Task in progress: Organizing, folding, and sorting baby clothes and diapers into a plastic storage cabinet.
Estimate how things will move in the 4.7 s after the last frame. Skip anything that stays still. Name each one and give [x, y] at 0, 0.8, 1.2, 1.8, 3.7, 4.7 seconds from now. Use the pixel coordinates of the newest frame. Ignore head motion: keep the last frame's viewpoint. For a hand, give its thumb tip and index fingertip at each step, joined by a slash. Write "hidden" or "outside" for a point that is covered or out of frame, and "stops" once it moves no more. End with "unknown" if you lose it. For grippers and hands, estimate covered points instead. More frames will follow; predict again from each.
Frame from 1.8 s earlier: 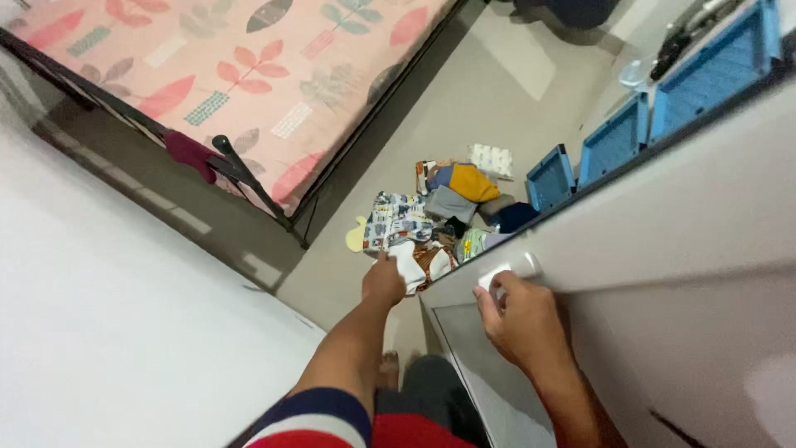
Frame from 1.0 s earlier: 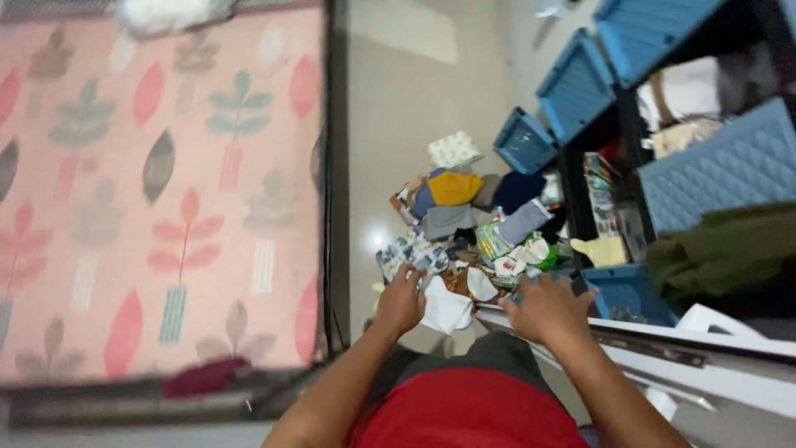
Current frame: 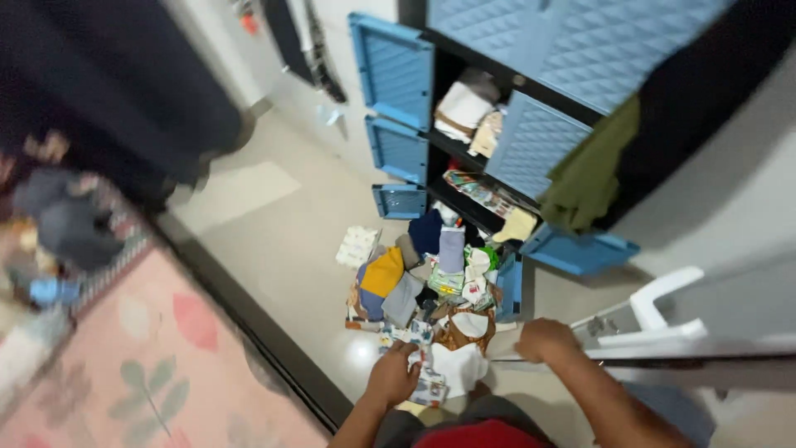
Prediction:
white door: [684, 342] outside outside outside [668, 374] [668, 374]
left hand: [417, 365]/[414, 349] [480, 361]/[484, 344] [550, 370]/[557, 351] [579, 385]/[591, 367] [410, 317]/[415, 303] [336, 225]/[345, 223]
right hand: [521, 348]/[534, 343] [594, 383]/[619, 376] [775, 441]/[748, 414] outside [657, 431]/[656, 426] [398, 330]/[405, 340]

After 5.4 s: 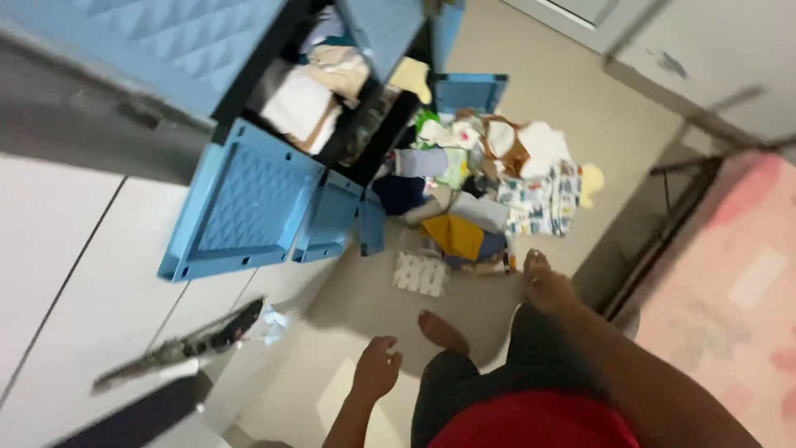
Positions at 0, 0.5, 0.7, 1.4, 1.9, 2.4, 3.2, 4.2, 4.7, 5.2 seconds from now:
mustard yellow cloth: [454, 235] [454, 235] [454, 235] [457, 229] [463, 249] [647, 333] outside outside outside [707, 436]
left hand: [400, 351]/[396, 338] [400, 330]/[396, 326] [429, 329]/[424, 325] [425, 268]/[425, 263] [448, 241]/[448, 248] [650, 342]/[662, 335] outside outside [764, 440]/outside [697, 411]/[725, 421]
right hand: [526, 286]/[530, 281] [560, 396]/[565, 393] [558, 397]/[565, 395] [455, 243]/[462, 239] [489, 275]/[485, 274] [689, 438]/[711, 420] outside outside outside outside

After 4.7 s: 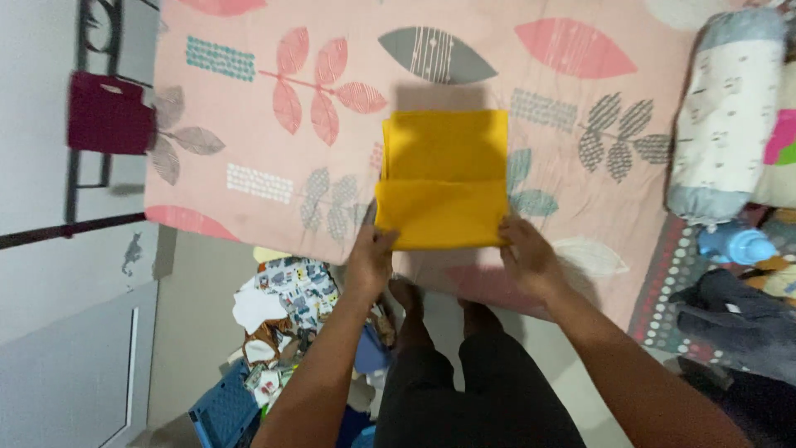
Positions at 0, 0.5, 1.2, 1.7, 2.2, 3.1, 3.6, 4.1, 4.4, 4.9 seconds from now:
mustard yellow cloth: [443, 179] [436, 192] [437, 196] [442, 193] [446, 172] [305, 186] [303, 207] stops
animal and train print cloth: [302, 286] [302, 286] [302, 286] [302, 286] [302, 286] [302, 286] [302, 286] [299, 297] [267, 315] [224, 387]
left hand: [387, 241]/[394, 229] [410, 223]/[408, 194] [401, 252]/[387, 248] [392, 212]/[387, 208] [408, 190]/[398, 189] [317, 304]/[315, 296] [344, 362]/[346, 363] [356, 322]/[358, 321] [287, 361]/[282, 364] [221, 425]/[198, 419]
right hand: [507, 246]/[502, 228] [460, 217]/[461, 194] [468, 244]/[477, 243] [496, 218]/[497, 208] [471, 182]/[479, 176] [301, 207]/[297, 200] [309, 294]/[302, 282] [286, 286]/[282, 281] [260, 313]/[263, 310] [219, 417]/[213, 421]

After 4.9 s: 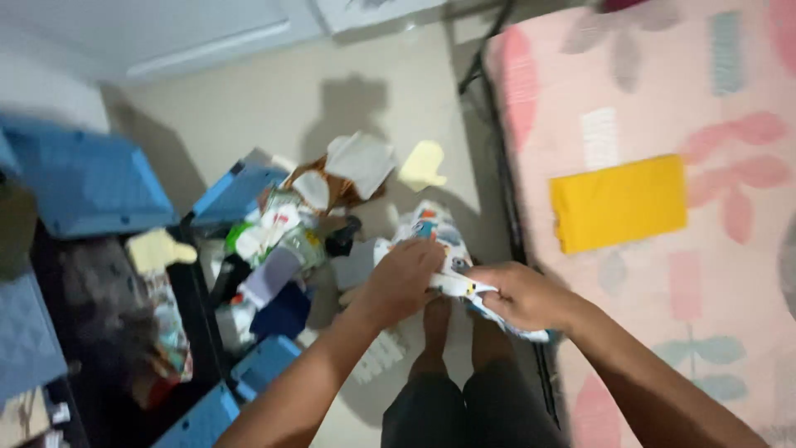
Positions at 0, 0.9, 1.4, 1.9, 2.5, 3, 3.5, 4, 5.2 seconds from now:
animal and train print cloth: [445, 255] outside outside outside [682, 399] [678, 375] [673, 366] [661, 376] [632, 290]
left hand: [437, 292]/[440, 265] outside outside outside outside [639, 406]/[643, 393] [650, 372]/[635, 361] [646, 379]/[628, 372] [637, 314]/[631, 284]
right hand: [485, 302]/[463, 291] outside outside outside outside outside outside outside [777, 331]/[794, 310]

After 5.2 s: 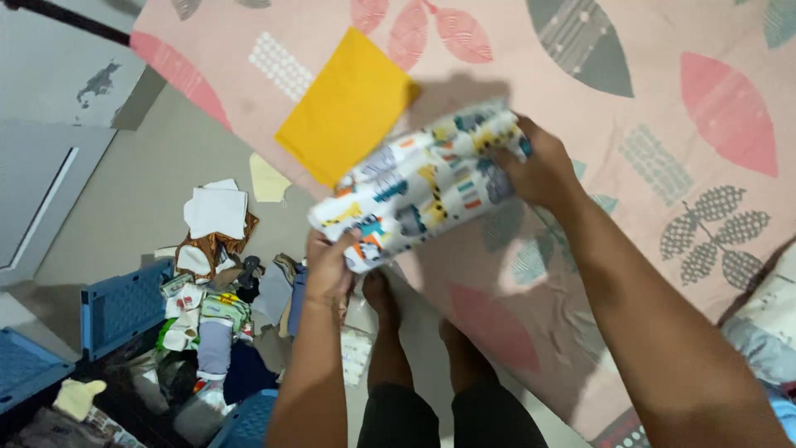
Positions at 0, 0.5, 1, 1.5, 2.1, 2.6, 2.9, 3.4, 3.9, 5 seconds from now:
animal and train print cloth: [420, 187] [326, 113] [332, 144] [396, 63] stops
white cloth with brown, black and orange pattern: [334, 275] [334, 275] [334, 275] [334, 275] [331, 276] [311, 297] [313, 294] [299, 287] [197, 173] [340, 121]
pale yellow panda print cloth: hidden hidden hidden hidden hidden hidden hidden [210, 330] [184, 329] [13, 298]
slate blue cloth: [297, 299] [297, 299] [297, 299] [297, 299] [297, 299] [296, 322] [290, 322] [250, 316] [235, 321] [222, 277]
tan cloth: hidden hidden [288, 319] [288, 319] [288, 319] [288, 319] [278, 324] [248, 290] [229, 304] [230, 237]
light gray cloth: [271, 296] [271, 296] [271, 296] [271, 296] [271, 296] [271, 296] [266, 296] [236, 298] hidden [208, 239]
left hand: [358, 232]/[345, 204] [302, 219]/[305, 217] [280, 378]/[281, 377] [330, 337]/[333, 336] [333, 341]/[327, 340] [306, 309]/[278, 313] [300, 304]/[269, 293] [249, 325]/[233, 322] [228, 353]/[218, 341] [172, 327]/[181, 278]
right hand: [495, 154]/[505, 117] [329, 141]/[339, 95] [301, 147]/[321, 103] [258, 242]/[258, 225] [321, 284]/[326, 273] [302, 306]/[303, 299] [307, 304]/[310, 298] [299, 287]/[303, 279] [205, 181]/[210, 157] [210, 273]/[229, 240]

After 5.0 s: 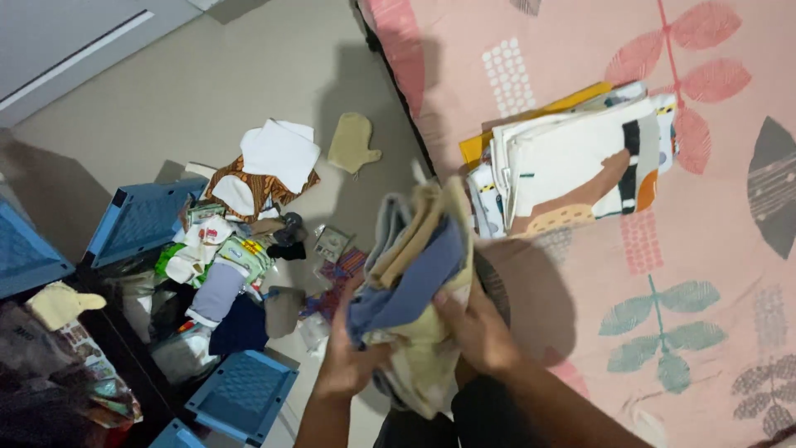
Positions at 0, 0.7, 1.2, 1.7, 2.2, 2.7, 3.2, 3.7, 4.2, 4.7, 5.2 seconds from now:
pale yellow panda print cloth: [429, 336] [463, 339] [624, 346] [696, 273] stops
slate blue cloth: [404, 284] [412, 354] [421, 335] [461, 339] [532, 367] [618, 392] [666, 388] [648, 361] [674, 320] [624, 306] [718, 317]
tan cloth: [410, 236] [406, 275] [400, 239] [436, 246] [516, 278] [563, 208] [559, 170] [559, 170] [559, 170] [559, 170] [570, 172]
light gray cloth: [388, 230] [377, 270] hidden hidden hidden hidden hidden hidden hidden hidden hidden
left hand: [386, 342]/[367, 271] [396, 344]/[398, 298] [373, 310]/[391, 296] [415, 318]/[431, 291] [514, 318]/[525, 306] [568, 219]/[569, 206] [543, 280]/[532, 280] [589, 282]/[589, 267] [657, 382]/[694, 352] [619, 264]/[629, 236] [622, 206]/[639, 187]
right hand: [440, 294]/[445, 255] [464, 366]/[458, 320] [639, 388]/[628, 350] [607, 371]/[629, 337] [572, 401]/[580, 330] [672, 429]/[666, 380] [728, 430]/[694, 398] [692, 403]/[674, 369] [692, 357]/[655, 324] [646, 328]/[650, 341] [631, 256]/[668, 224]

